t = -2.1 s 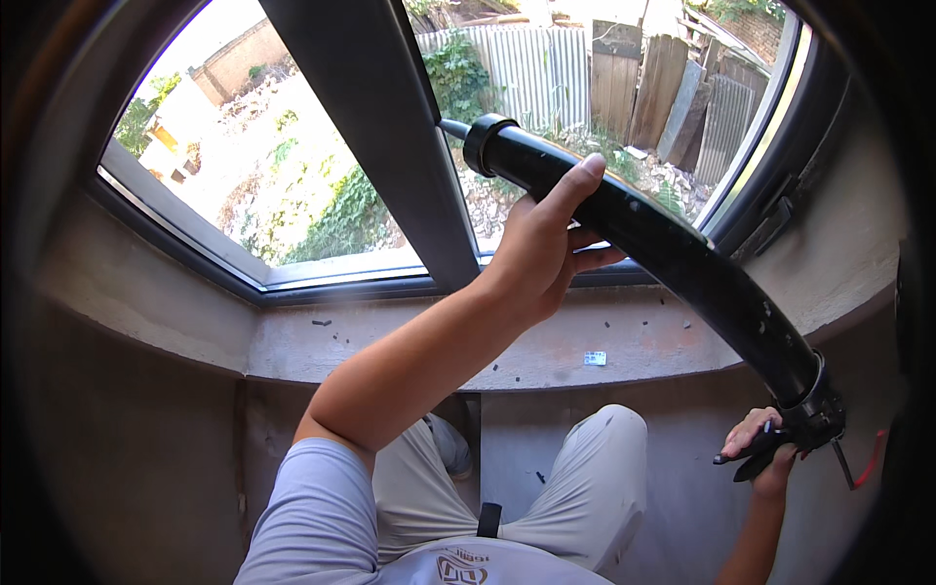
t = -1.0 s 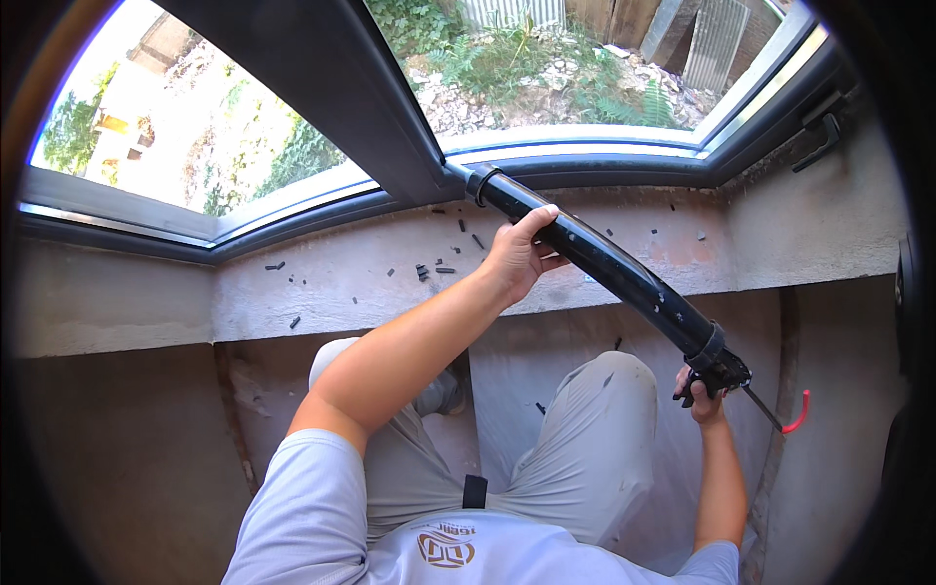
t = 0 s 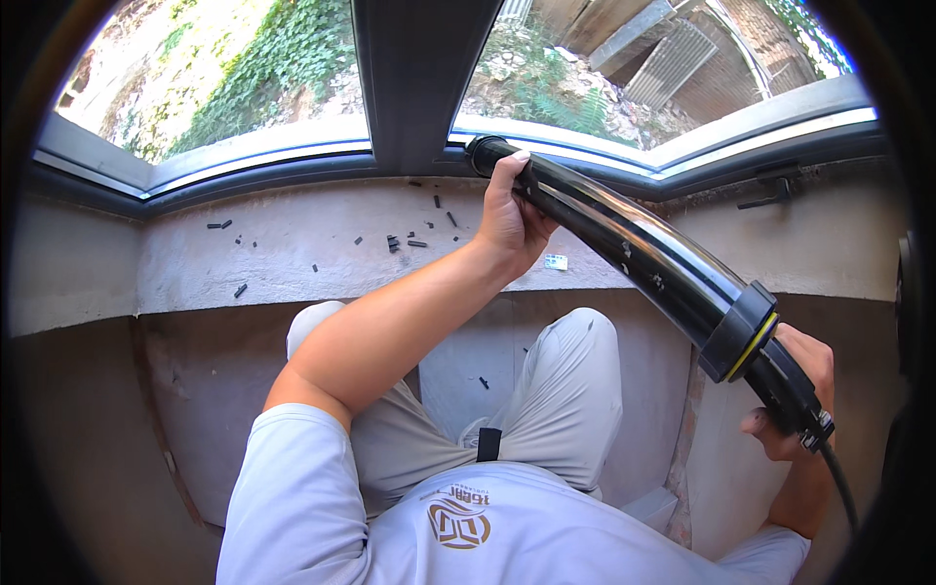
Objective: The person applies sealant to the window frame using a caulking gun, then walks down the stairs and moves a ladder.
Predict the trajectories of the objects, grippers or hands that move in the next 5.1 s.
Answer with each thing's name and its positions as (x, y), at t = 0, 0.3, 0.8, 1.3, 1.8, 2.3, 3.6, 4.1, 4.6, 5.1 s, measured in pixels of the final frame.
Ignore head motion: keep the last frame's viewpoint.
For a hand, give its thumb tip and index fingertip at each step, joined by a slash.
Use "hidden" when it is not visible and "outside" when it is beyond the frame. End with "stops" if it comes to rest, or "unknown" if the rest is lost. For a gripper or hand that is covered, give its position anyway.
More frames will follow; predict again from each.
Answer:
black caulking gun with red hook: (661, 263) (690, 266) (727, 274) (743, 284) (742, 296) (684, 314) (668, 336) (681, 282) (694, 180) (699, 150)
left hand: (521, 152)/(544, 166) (561, 156)/(589, 170) (630, 176)/(649, 191) (658, 187)/(677, 205) (674, 193)/(681, 219) (666, 203)/(658, 232) (675, 266)/(663, 257) (760, 282)/(731, 229) (823, 202)/(773, 124) (815, 118)/(751, 25)
right hand: (728, 436)/(760, 368) (751, 423)/(786, 378) (778, 403)/(799, 383) (787, 398)/(803, 391) (804, 447)/(765, 406) (697, 493)/(662, 466) (630, 450)/(651, 433) (656, 416)/(678, 404) (661, 370)/(696, 351) (680, 350)/(716, 334)

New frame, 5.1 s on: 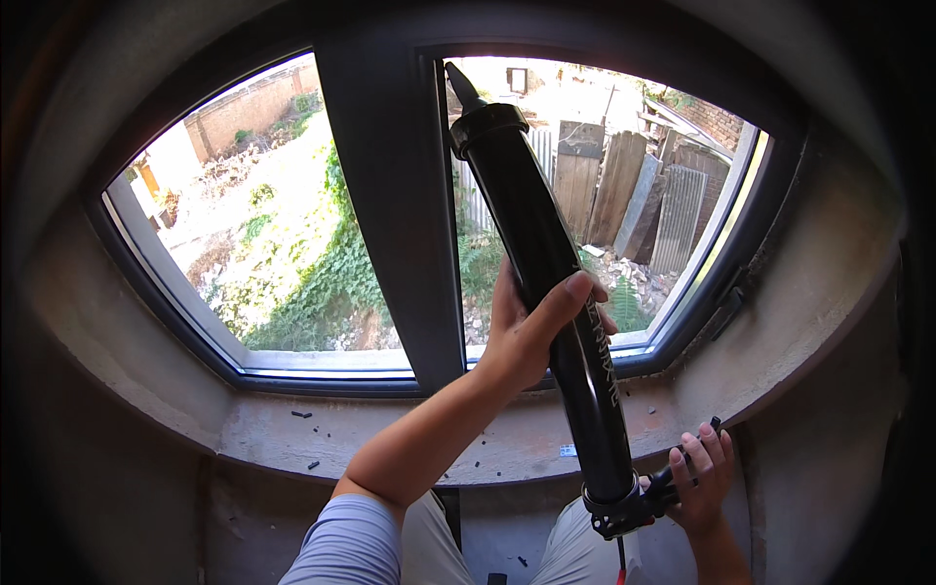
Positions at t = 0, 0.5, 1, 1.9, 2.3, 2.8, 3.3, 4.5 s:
black caulking gun with red hook: (570, 336) (566, 326) (573, 324) (710, 332) (742, 340) (744, 336) (727, 323) (698, 330)
left hand: (579, 282)/(564, 233) (567, 269)/(560, 221) (589, 276)/(580, 231) (749, 279)/(728, 265) (776, 277)/(761, 261) (782, 274)/(768, 269) (778, 261)/(756, 255) (757, 278)/(736, 270)
right hand: (650, 481)/(674, 456) (650, 474)/(674, 453) (635, 484)/(668, 469) (706, 473)/(726, 471) (736, 460)/(749, 462) (727, 467)/(747, 457) (673, 493)/(715, 463) (626, 516)/(634, 515)

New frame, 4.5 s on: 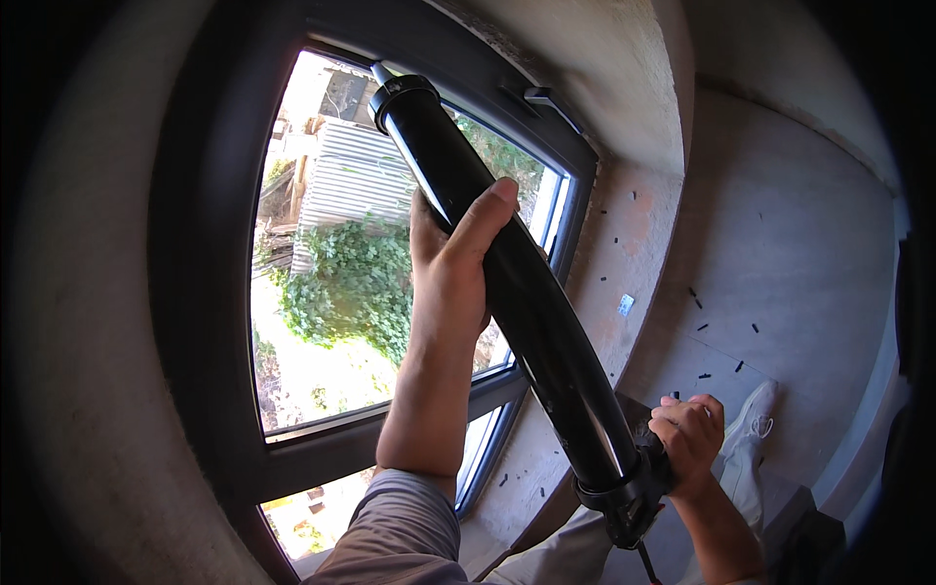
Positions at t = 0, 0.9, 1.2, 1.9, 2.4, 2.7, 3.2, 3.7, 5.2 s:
black caulking gun with red hook: (529, 307) (607, 317) (617, 309) (628, 310) (659, 306) (695, 244) (676, 234) (670, 268) (643, 442)
left hand: (500, 189)/(484, 186) (599, 242)/(577, 234) (614, 252)/(593, 242) (624, 253)/(605, 247) (614, 219)/(613, 224) (625, 177)/(630, 189) (618, 187)/(613, 203) (614, 217)/(623, 226) (579, 404)/(588, 414)
right hand: (649, 440)/(660, 425) (660, 410)/(672, 414) (665, 400)/(675, 404) (666, 394)/(679, 393) (651, 413)/(662, 385) (755, 333)/(698, 343) (750, 309)/(703, 346) (752, 354)/(695, 386) (766, 501)/(700, 510)

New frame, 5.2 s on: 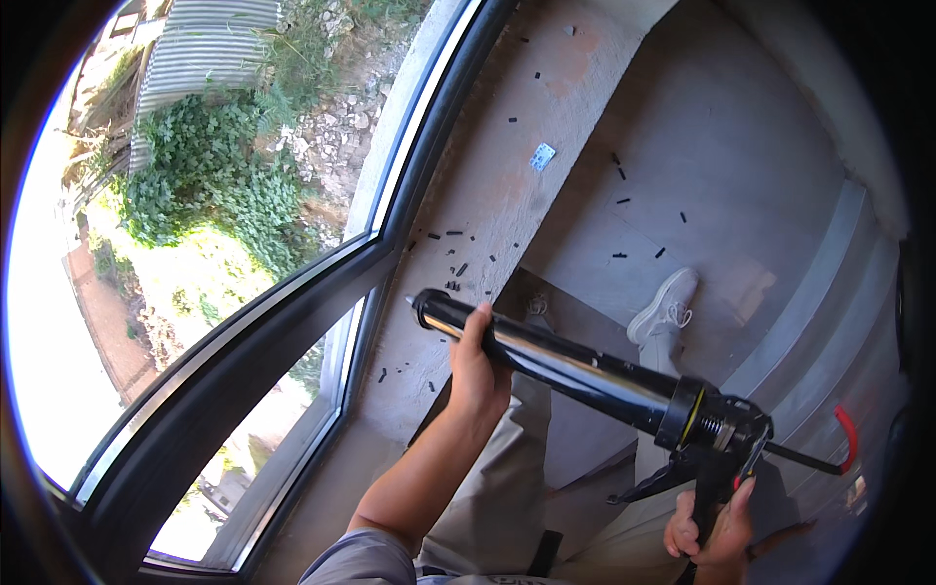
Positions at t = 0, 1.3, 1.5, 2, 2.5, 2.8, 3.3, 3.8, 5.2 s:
black caulking gun with red hook: (600, 380) (663, 494) (658, 496) (606, 531) outside outside (621, 583) (598, 571) (655, 555)
left hand: (482, 306)/(496, 318) (509, 514)/(510, 512) (522, 526)/(520, 520) (502, 524)/(508, 519) (516, 535)/(519, 527) (478, 527)/(477, 516) (537, 495)/(551, 485) (607, 558)/(620, 545) (697, 532)/(696, 525)
right hand: (771, 485)/(681, 477) (713, 584)/(692, 560) (720, 584)/(693, 565) outside outside outside outside/(595, 584) (597, 575)/(574, 571) (653, 564)/(633, 553)

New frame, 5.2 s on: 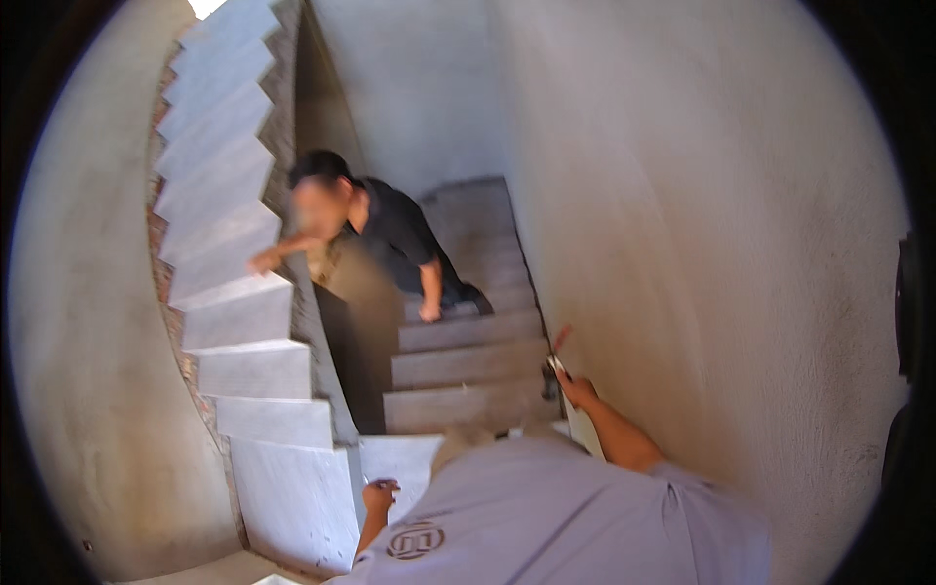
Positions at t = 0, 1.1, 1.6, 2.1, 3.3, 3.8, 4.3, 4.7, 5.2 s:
black caulking gun with red hook: (551, 373) (510, 248) (508, 227) (499, 210) (498, 193) (489, 190) (470, 187) (445, 194) (403, 213)
left hand: (394, 481)/(394, 483) (435, 388)/(434, 387) (464, 342)/(460, 342) (470, 307)/(465, 309) (463, 273)/(462, 277) (409, 255)/(407, 258) (460, 249)/(460, 254) (416, 259)/(416, 265) (392, 277)/(390, 282)
right hand: (555, 374)/(571, 396) (520, 245)/(527, 264) (516, 225)/(522, 238) (504, 207)/(512, 218) (504, 188)/(508, 197) (494, 184)/(503, 190) (472, 183)/(481, 183) (449, 194)/(455, 190) (402, 211)/(412, 206)

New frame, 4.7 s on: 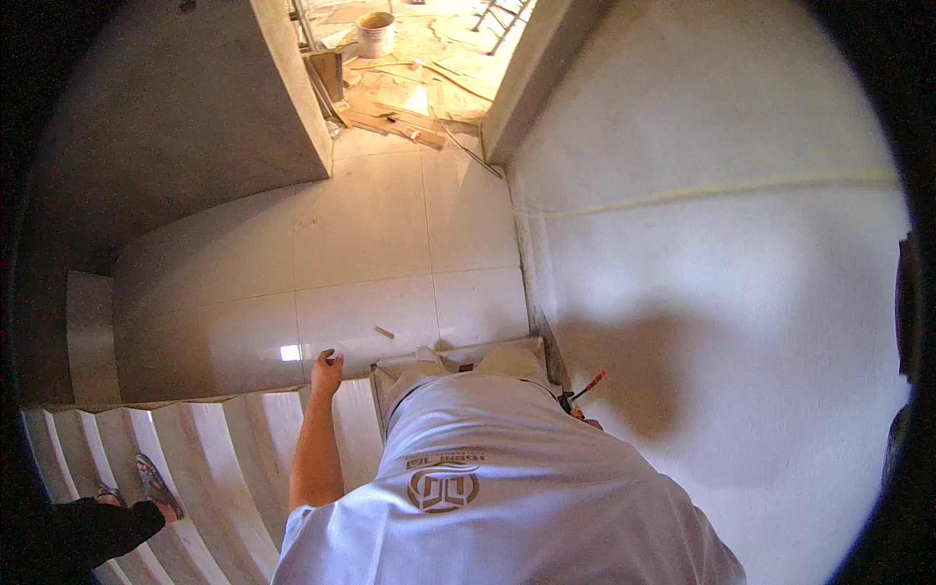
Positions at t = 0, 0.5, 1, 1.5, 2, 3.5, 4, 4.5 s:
black caulking gun with red hook: (567, 402) (514, 267) (478, 137) (469, 84) (494, 55) (579, 52) (614, 57) (651, 67)
left hand: (343, 358)/(334, 354) (289, 289)/(281, 285) (358, 170)/(356, 174) (382, 33)/(383, 37) (408, 16)/(407, 17) (578, 29)/(577, 31) (618, 30)/(617, 31) (602, 15)/(599, 15)
right hand: (564, 428)/(579, 431) (519, 268)/(538, 293) (482, 138)/(499, 155) (471, 80)/(477, 102) (487, 51)/(492, 64) (579, 46)/(567, 49) (613, 49)/(604, 55) (651, 67)/(650, 67)

